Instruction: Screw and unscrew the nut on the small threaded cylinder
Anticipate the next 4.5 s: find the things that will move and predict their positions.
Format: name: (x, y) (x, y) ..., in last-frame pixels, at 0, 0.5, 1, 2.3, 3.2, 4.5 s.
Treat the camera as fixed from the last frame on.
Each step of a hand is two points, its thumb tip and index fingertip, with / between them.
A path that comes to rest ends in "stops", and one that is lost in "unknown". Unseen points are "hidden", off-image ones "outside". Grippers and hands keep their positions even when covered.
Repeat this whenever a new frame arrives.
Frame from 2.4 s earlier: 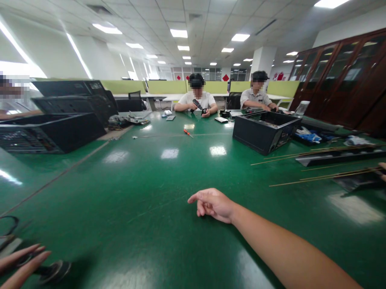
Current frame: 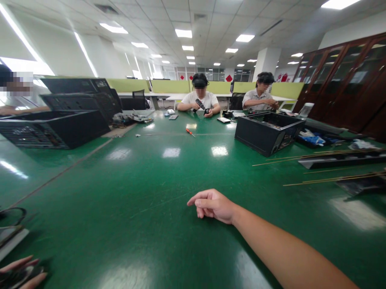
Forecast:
small metal cylinder with threaded shaft and nut: (143, 203) (165, 189) (191, 199) stops
right hand: (193, 204)/(187, 206) (198, 200)/(196, 185) (201, 205)/(195, 192) (196, 204)/(194, 202) (196, 205)/(196, 202) (197, 203)/(198, 202)

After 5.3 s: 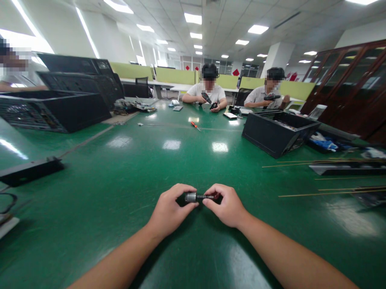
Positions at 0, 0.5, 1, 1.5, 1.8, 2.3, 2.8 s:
right hand: (205, 201)/(205, 199) (206, 199)/(206, 197) (206, 199)/(206, 196) (207, 196)/(207, 195) (207, 196)/(207, 195) (208, 196)/(208, 194) (211, 194)/(212, 195)

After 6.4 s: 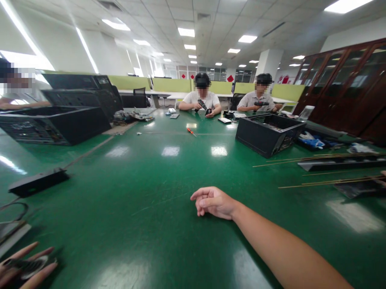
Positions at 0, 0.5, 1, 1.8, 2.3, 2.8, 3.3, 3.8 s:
right hand: (199, 206)/(191, 200) (200, 191)/(209, 195) (203, 190)/(210, 196) (206, 200)/(201, 184) (203, 200)/(199, 194) stops

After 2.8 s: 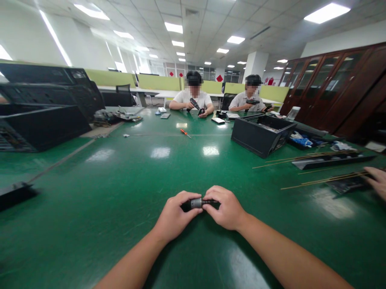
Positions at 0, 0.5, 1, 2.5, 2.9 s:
small metal cylinder with threaded shaft and nut: (200, 203) (199, 202) (199, 200) (197, 197) (197, 196)
left hand: (200, 209)/(201, 198) (199, 208)/(200, 197) (199, 207)/(199, 196) (199, 203)/(196, 192) (198, 202)/(196, 191)
right hand: (205, 207)/(203, 204) (207, 206)/(204, 203) (207, 205)/(205, 202) (212, 199)/(210, 197) (212, 198)/(211, 197)

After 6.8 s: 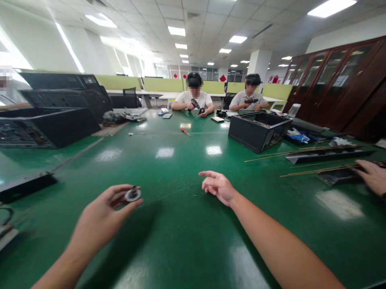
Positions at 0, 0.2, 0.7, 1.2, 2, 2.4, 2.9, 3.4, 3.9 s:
small metal cylinder with threaded shaft and nut: hidden (187, 180) (193, 188) (195, 189) (195, 190) (195, 189) stops
right hand: (205, 181)/(200, 176) (210, 185)/(208, 170) (202, 192)/(198, 183) (199, 194)/(197, 191) (200, 193)/(198, 191) (200, 193)/(198, 191) (200, 193)/(199, 190) (200, 192)/(199, 190) (200, 189)/(200, 188)

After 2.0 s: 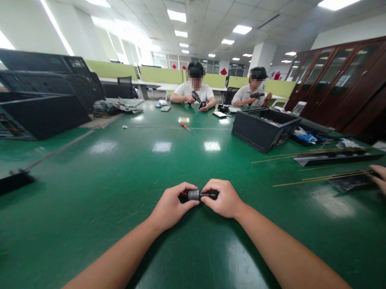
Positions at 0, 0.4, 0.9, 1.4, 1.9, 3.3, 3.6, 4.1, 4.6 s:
small metal cylinder with threaded shaft and nut: (198, 195) (198, 194) (198, 194) (198, 193) (196, 191) (193, 186) stops
left hand: (198, 201)/(198, 192) (197, 201)/(198, 192) (197, 200)/(198, 191) (197, 199)/(197, 191) (196, 197)/(195, 186) (194, 193)/(192, 182) (194, 193)/(191, 182) stops
right hand: (203, 199)/(202, 197) (204, 199)/(202, 196) (203, 199)/(203, 196) (203, 198)/(203, 196) (204, 194)/(204, 193) (208, 188)/(207, 188) stops

